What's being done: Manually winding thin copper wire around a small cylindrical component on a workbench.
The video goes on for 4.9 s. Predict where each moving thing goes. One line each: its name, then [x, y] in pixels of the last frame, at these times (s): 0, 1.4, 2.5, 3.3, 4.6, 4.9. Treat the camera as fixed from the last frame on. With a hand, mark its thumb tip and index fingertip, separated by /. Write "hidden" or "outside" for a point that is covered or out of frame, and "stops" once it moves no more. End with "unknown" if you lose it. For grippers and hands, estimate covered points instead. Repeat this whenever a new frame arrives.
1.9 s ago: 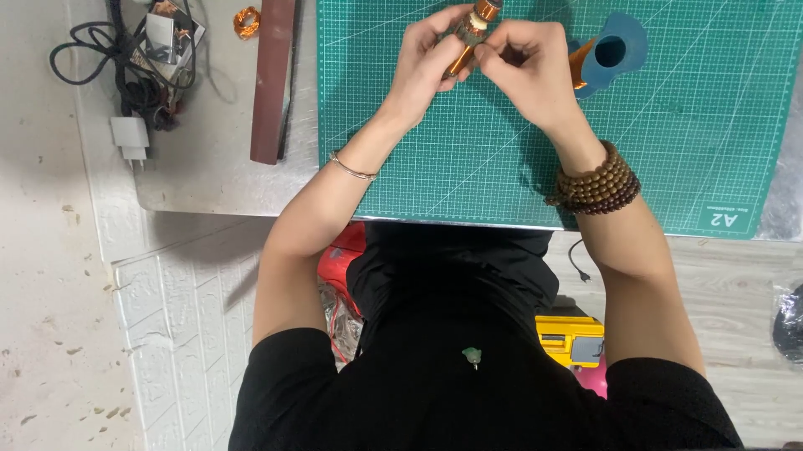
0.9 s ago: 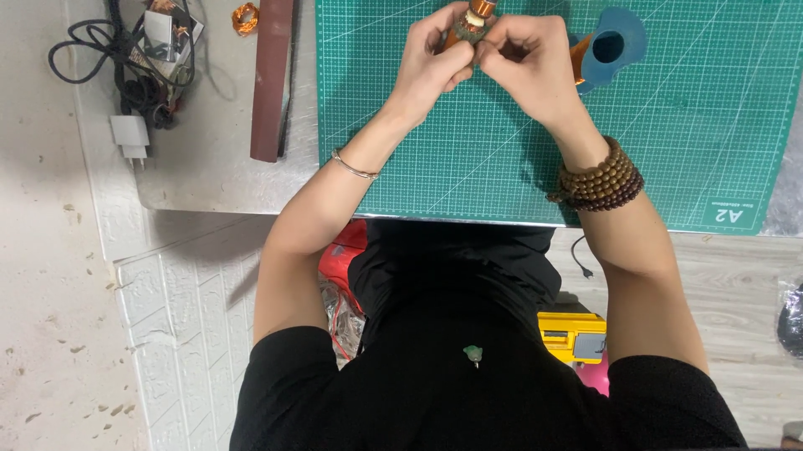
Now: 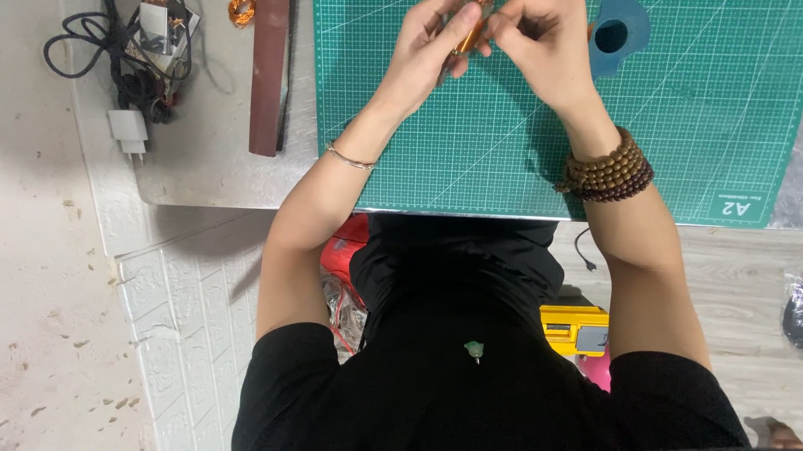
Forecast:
left hand: [476, 14]/outside [479, 34]/[488, 27] [468, 15]/[472, 28] [477, 36]/[478, 33] [459, 26]/[471, 23] [458, 24]/[463, 35]
right hand: [488, 13]/[489, 45] [478, 24]/[487, 52] [480, 23]/[489, 51] [474, 31]/[484, 56] [478, 27]/[475, 56] [473, 28]/[473, 56]

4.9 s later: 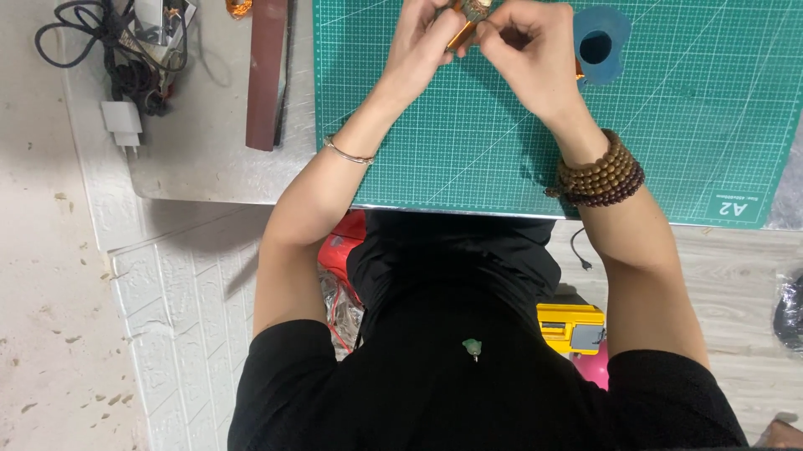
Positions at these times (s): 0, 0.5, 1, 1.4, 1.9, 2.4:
small cylindrical armature with copper winding: [467, 21] [466, 16] [466, 9] [472, 0] outside outside
blue spool of copper wire: [593, 49] [593, 49] [593, 49] [593, 49] [593, 49] [565, 56]
left hand: [462, 17]/[466, 29] [462, 26]/[469, 34] [486, 14]/[491, 16] [480, 5]/outside [470, 2]/outside outside
right hand: [477, 23]/[477, 51] [474, 24]/[471, 50] [475, 15]/[477, 50] [475, 11]/[470, 42] [471, 43]/[475, 18] [556, 66]/[569, 65]

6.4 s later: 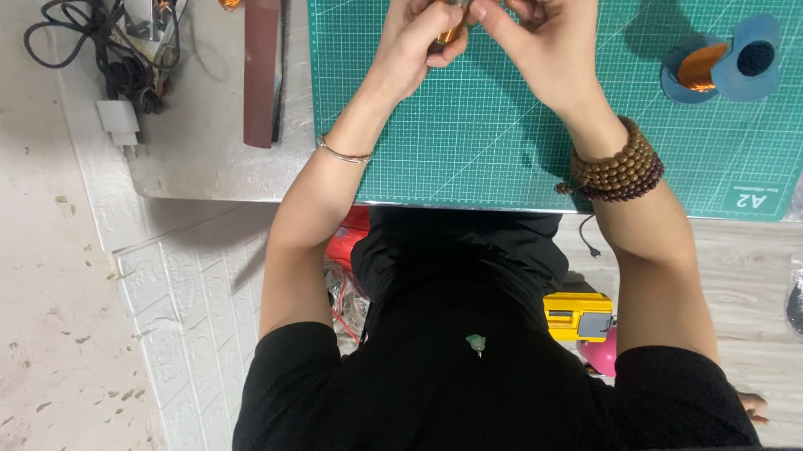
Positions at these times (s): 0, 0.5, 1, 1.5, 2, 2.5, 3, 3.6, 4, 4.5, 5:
small cylindrical armature with copper winding: [449, 21] [459, 18] [456, 19] [455, 23] [456, 26] [465, 15] [459, 6] [468, 24] [462, 24] [464, 8] [463, 2]
left hand: [462, 7]/[462, 24] outside/[476, 16] outside/[468, 30] [454, 12]/[444, 35] [464, 9]/[464, 33] outside/[487, 1] [477, 4]/outside outside/[484, 10] outside/[470, 23] [467, 8]/[475, 9] [469, 23]/[472, 20]

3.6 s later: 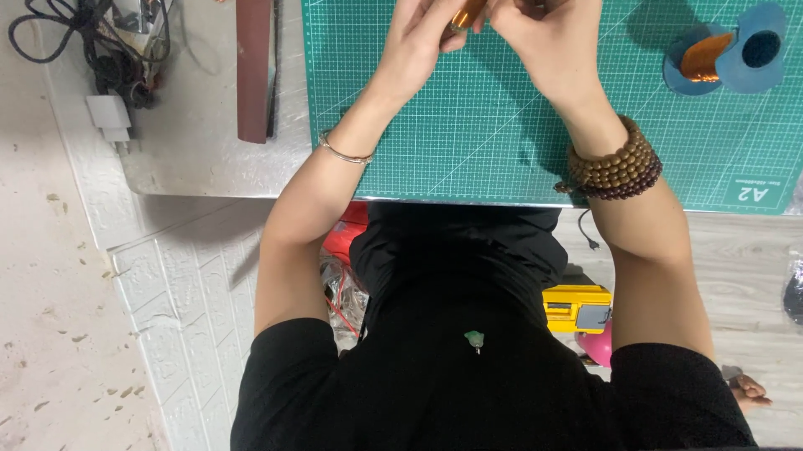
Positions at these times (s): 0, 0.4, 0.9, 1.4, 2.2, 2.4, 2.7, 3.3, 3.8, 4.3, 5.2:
small cylindrical armature with copper winding: [465, 15] [459, 15] outside outside [462, 13] [466, 10] [468, 1] outside [467, 1] [459, 10] outside
left hand: outside/[482, 1] outside/[468, 14] outside [467, 14]/[470, 11] outside/[475, 13] outside outside outside outside outside/[443, 22] [468, 13]/[469, 2]

